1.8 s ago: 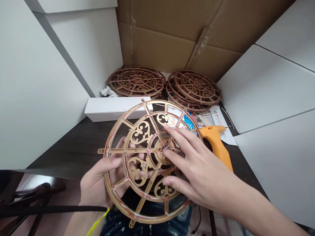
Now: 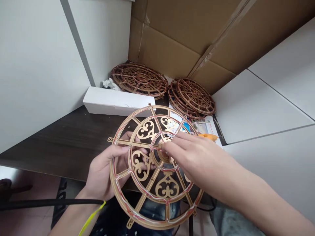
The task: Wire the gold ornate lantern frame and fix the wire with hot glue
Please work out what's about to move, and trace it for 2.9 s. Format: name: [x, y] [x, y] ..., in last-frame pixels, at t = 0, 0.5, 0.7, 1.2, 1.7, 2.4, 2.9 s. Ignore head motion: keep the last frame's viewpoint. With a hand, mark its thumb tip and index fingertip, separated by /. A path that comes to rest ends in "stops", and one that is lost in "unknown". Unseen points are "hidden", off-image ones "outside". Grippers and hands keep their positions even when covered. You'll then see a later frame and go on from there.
gold ornate round lantern frame: [163, 150] [164, 147] [162, 144] stops
left hand: [135, 146]/[140, 129] [132, 150]/[135, 138] [129, 150]/[132, 139] [129, 150]/[130, 126] [128, 145]/[131, 128] [123, 143]/[130, 129] [124, 144]/[129, 133]
right hand: [176, 154]/[173, 158] [174, 146]/[168, 150] [175, 144]/[164, 144] [172, 138]/[170, 146] [169, 142]/[165, 142] [179, 140]/[172, 138] [170, 139]/[164, 144]

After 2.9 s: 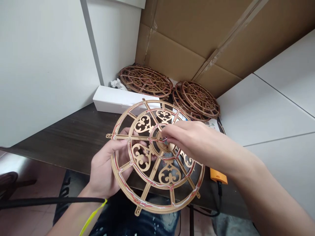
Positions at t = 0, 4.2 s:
gold ornate round lantern frame: [164, 140] [138, 115]
left hand: [129, 140]/[134, 130] [98, 135]/[109, 128]
right hand: [173, 138]/[167, 142] [199, 159]/[198, 160]

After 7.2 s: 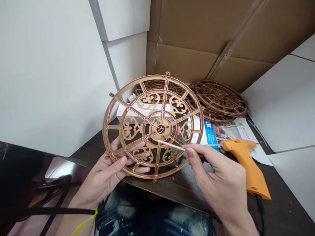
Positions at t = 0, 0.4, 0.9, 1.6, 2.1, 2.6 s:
gold ornate round lantern frame: [161, 128] [162, 131] [163, 133] stops
thin wooden stick: [176, 147] [184, 140] [195, 114] [181, 122] [145, 165] [161, 140]
left hand: [124, 155]/[127, 133] [125, 155]/[127, 132] [126, 156]/[128, 134] [131, 158]/[133, 132] [132, 159]/[134, 132] [133, 158]/[135, 129]
right hand: [190, 151]/[186, 150] [199, 147]/[194, 141] [209, 120]/[206, 110] [201, 133]/[193, 125] [167, 176]/[155, 168] [152, 165]/[151, 151]

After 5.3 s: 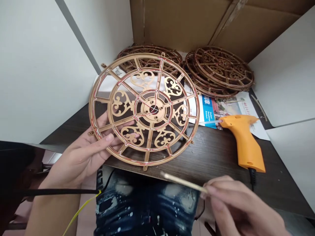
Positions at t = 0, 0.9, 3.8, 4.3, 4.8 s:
gold ornate round lantern frame: [154, 109] [154, 111] hidden hidden [146, 104]
thin wooden stick: [188, 184] [197, 173] [178, 178] [177, 178] [206, 169]
right hand: [210, 194]/[208, 197] [213, 187]/[213, 184] [180, 178]/[175, 160] [181, 176]/[174, 160] [186, 163]/[192, 155]

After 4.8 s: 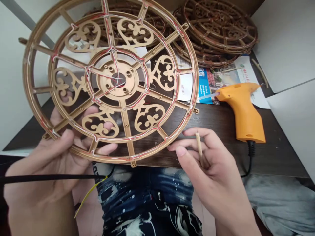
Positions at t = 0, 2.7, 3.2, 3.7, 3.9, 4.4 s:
gold ornate round lantern frame: [118, 80] [145, 91] [144, 89] [142, 87] [142, 89] [139, 86]
thin wooden stick: [200, 149] [202, 135] [202, 136] [199, 132] [201, 135] [197, 132]
right hand: [178, 145]/[184, 136] [182, 150]/[178, 152] [182, 146]/[175, 151] [184, 149]/[177, 152] [183, 150]/[176, 153] [181, 147]/[183, 155]

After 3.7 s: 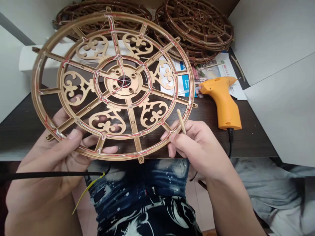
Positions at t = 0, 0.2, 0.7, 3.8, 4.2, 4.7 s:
gold ornate round lantern frame: [124, 81] [125, 83] [121, 81] [113, 82] [115, 81] [114, 78]
right hand: [170, 140]/[163, 143] [168, 140]/[162, 144] [167, 138]/[169, 145] [163, 142]/[167, 138] [164, 144]/[168, 137] [165, 141]/[169, 137]

